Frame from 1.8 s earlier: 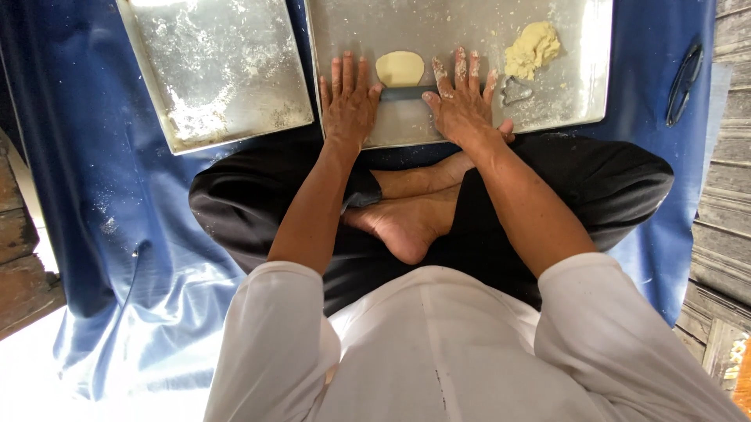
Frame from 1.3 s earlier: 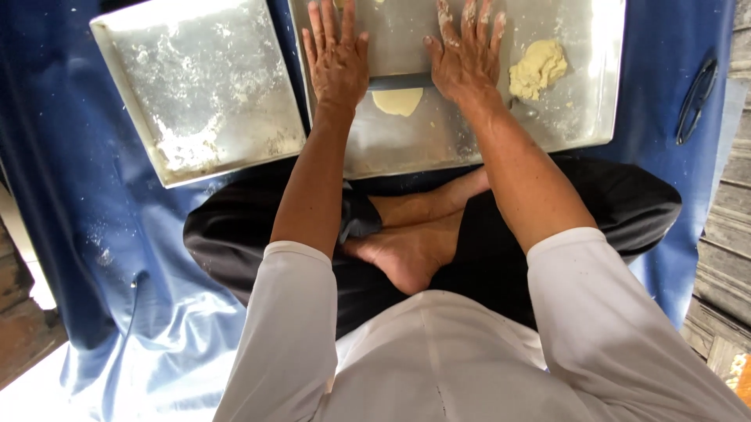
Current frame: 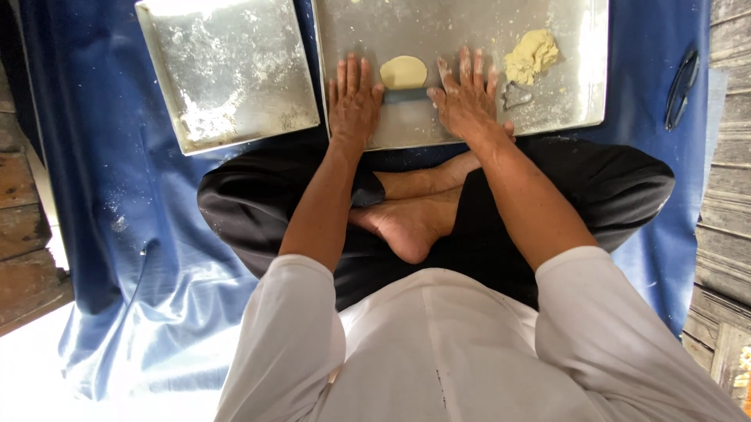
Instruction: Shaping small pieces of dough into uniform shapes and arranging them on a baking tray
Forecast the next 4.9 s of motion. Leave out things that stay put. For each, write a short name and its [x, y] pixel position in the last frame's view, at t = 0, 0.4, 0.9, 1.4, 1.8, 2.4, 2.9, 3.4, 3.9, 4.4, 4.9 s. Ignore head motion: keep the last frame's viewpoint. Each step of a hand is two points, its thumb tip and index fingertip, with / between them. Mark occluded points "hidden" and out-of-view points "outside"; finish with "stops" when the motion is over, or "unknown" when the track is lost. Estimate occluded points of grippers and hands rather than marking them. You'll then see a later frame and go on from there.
gray rolling pin: [408, 95] [408, 80] [406, 69] [419, 93] [417, 84] [412, 63] [414, 69] [416, 109] [428, 133] stops
small flat dough piece: [404, 73] [410, 88] [403, 67] [407, 81] stops
left hand: [380, 89]/[363, 62] [374, 44]/[362, 16] [382, 50]/[375, 17] [411, 144]/[416, 108] [422, 149]/[429, 115] [422, 134]/[421, 113] [386, 87]/[374, 54] [379, 105]/[375, 99] [389, 110]/[381, 78] [389, 81]/[387, 78] [395, 79]/[395, 78]
right hand: [432, 91]/[444, 62] [436, 43]/[449, 14] [431, 45]/[445, 11] [433, 77]/[449, 48] [435, 50]/[450, 20] [433, 32]/[452, 1] [435, 27]/outside [433, 108]/[449, 75] [434, 103]/[446, 72] [439, 89]/[439, 76] [440, 84]/[440, 66]

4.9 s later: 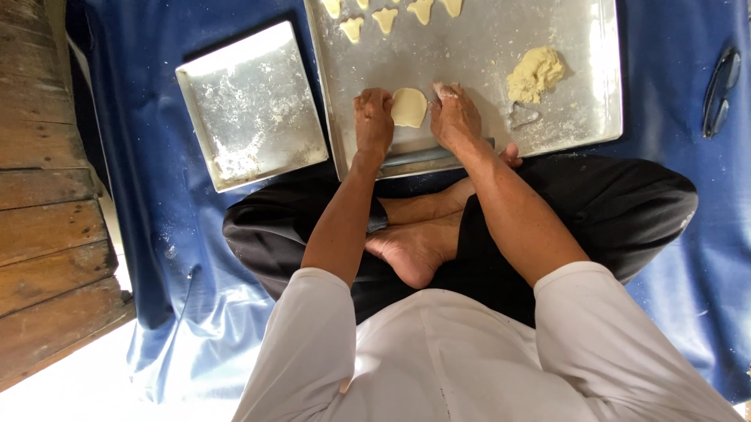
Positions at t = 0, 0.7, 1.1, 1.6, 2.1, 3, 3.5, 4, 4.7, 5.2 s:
small flat dough piece: [407, 108] [406, 98] [403, 88] stops
metal cookie cutter: [524, 115] [524, 115] [531, 113] [538, 110] [422, 80] [405, 92] [411, 92] stops
left hand: [391, 103]/[391, 102] [393, 88]/[391, 78] [392, 105]/[390, 79] [382, 111]/[382, 87] [381, 107]/[383, 90] [382, 98]/[383, 88] [396, 87]/[377, 64] [398, 89]/[370, 59] [396, 87]/[368, 54] [398, 90]/[376, 56]
right hand: [434, 106]/[433, 87] [420, 89]/[417, 82] [480, 87]/[475, 89] [548, 122]/[539, 118] [418, 101]/[422, 99] [423, 81]/[414, 73] [417, 80]/[427, 80] [413, 80]/[425, 79] [415, 100]/[428, 93] [413, 119]/[411, 102]

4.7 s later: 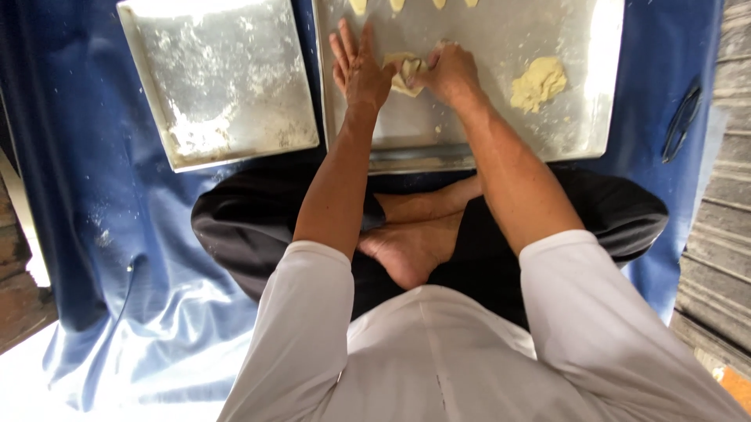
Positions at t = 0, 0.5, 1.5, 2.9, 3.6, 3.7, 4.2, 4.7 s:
left hand: [392, 71]/[368, 30] [396, 74]/[378, 34] [403, 94]/[407, 92] [408, 104]/[412, 80] [384, 64]/[387, 61] [386, 63]/[388, 62] [393, 64]/[390, 64] [388, 67]/[392, 68]
right hand: [415, 88]/[430, 83] [418, 109]/[419, 90] [419, 93]/[418, 87] [422, 91]/[421, 80] [408, 87]/[414, 67] [407, 84]/[412, 70] [405, 82]/[409, 70] [404, 85]/[417, 54]

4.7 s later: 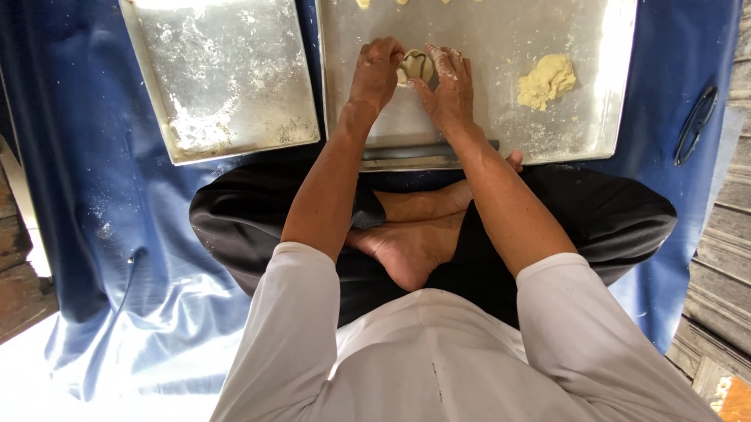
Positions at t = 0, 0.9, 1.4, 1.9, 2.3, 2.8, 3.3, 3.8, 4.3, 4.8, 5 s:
metal cookie cutter: [415, 66] [415, 62] [419, 70] [430, 70] [428, 66] [424, 69] [428, 70] [422, 63] [420, 70] stops
left hand: [394, 59]/[399, 60] [394, 57]/[396, 53] [401, 57]/[408, 51] [422, 92]/[434, 80] [425, 97]/[433, 80] [404, 73]/[408, 62] [407, 68]/[423, 59] [404, 61]/[417, 55] [403, 64]/[411, 56] [412, 93]/[408, 77] [410, 92]/[409, 78]
right hand: [411, 79]/[426, 46] [418, 78]/[424, 55] [432, 70]/[442, 45] [440, 71]/[438, 47] [447, 64]/[436, 46] [446, 64]/[441, 43] [443, 63]/[432, 55] [448, 82]/[441, 80] [437, 104]/[440, 85] [427, 117]/[426, 107] [437, 98]/[435, 83]

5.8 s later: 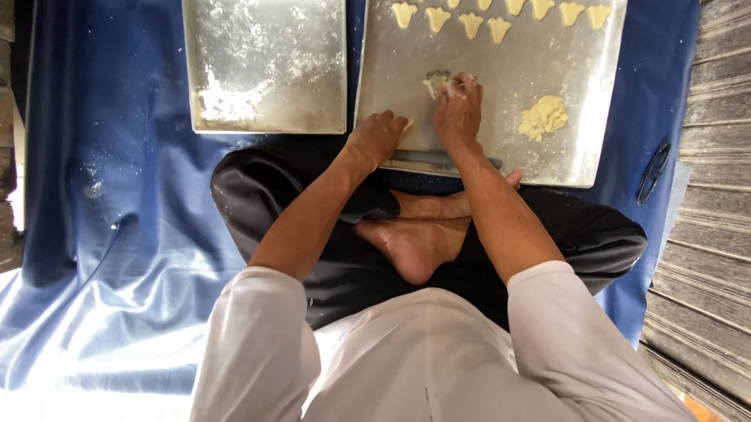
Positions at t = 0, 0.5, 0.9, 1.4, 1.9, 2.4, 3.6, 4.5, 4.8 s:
small flat dough piece: [434, 86] [434, 86] [434, 86] [434, 86] [434, 86] [434, 86] [432, 78] [517, 24] [521, 35]
metal cookie cutter: [439, 82] [477, 115] hidden hidden hidden hidden [483, 93] stops
dough scrap strip: [406, 124] [399, 127] hidden hidden hidden hidden hidden [394, 112] [396, 111]
left hand: [390, 136]/[397, 128] [393, 145]/[388, 136] [400, 145]/[400, 128] [400, 142]/[401, 126] [402, 137]/[402, 120] [400, 135]/[404, 117] [399, 127]/[404, 109] [390, 119]/[402, 100] [392, 120]/[404, 99]
right hand: [442, 93]/[443, 87] [472, 132]/[476, 126] [439, 112]/[448, 91] [445, 86]/[448, 83] [446, 92]/[444, 86] [441, 95]/[440, 83] [439, 77]/[446, 72] [528, 25]/[529, 21] [519, 38]/[531, 34]

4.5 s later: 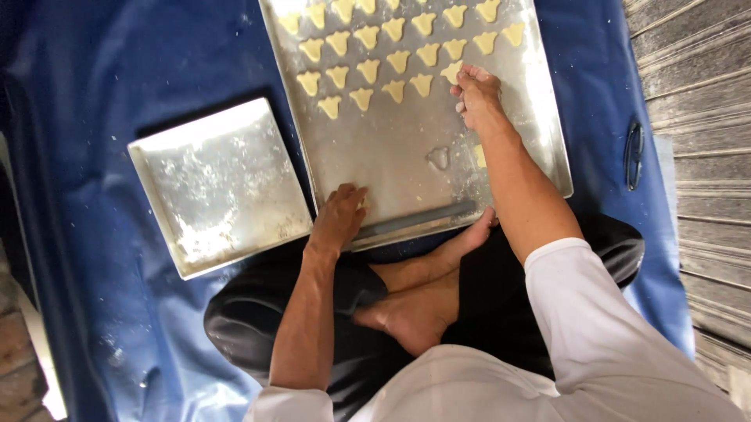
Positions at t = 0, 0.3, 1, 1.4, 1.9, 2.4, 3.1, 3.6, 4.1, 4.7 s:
metal cookie cutter: [439, 158] [439, 158] [439, 158] [439, 158] [439, 158] [439, 158] [441, 179] [499, 192] [487, 191] [487, 191]
dough scrap strip: [361, 204] [364, 202] [366, 197] [367, 197] [367, 194] [369, 197] [363, 199] [365, 213] [358, 219] [325, 206]
left hand: [361, 212]/[365, 190] [363, 211]/[367, 188] [365, 210]/[369, 188] [366, 208]/[369, 184] [366, 207]/[369, 183] [371, 206]/[370, 185] [366, 207]/[366, 185] [368, 217]/[364, 204] [353, 212]/[355, 197] [318, 200]/[317, 188]
right hand: [461, 76]/[462, 68] [458, 87]/[468, 77] [460, 76]/[460, 73] [455, 82]/[461, 75] [459, 89]/[463, 78] [463, 84]/[476, 59] [436, 187]/[434, 171] [508, 172]/[504, 170] [499, 153]/[502, 151] [489, 163]/[497, 156]

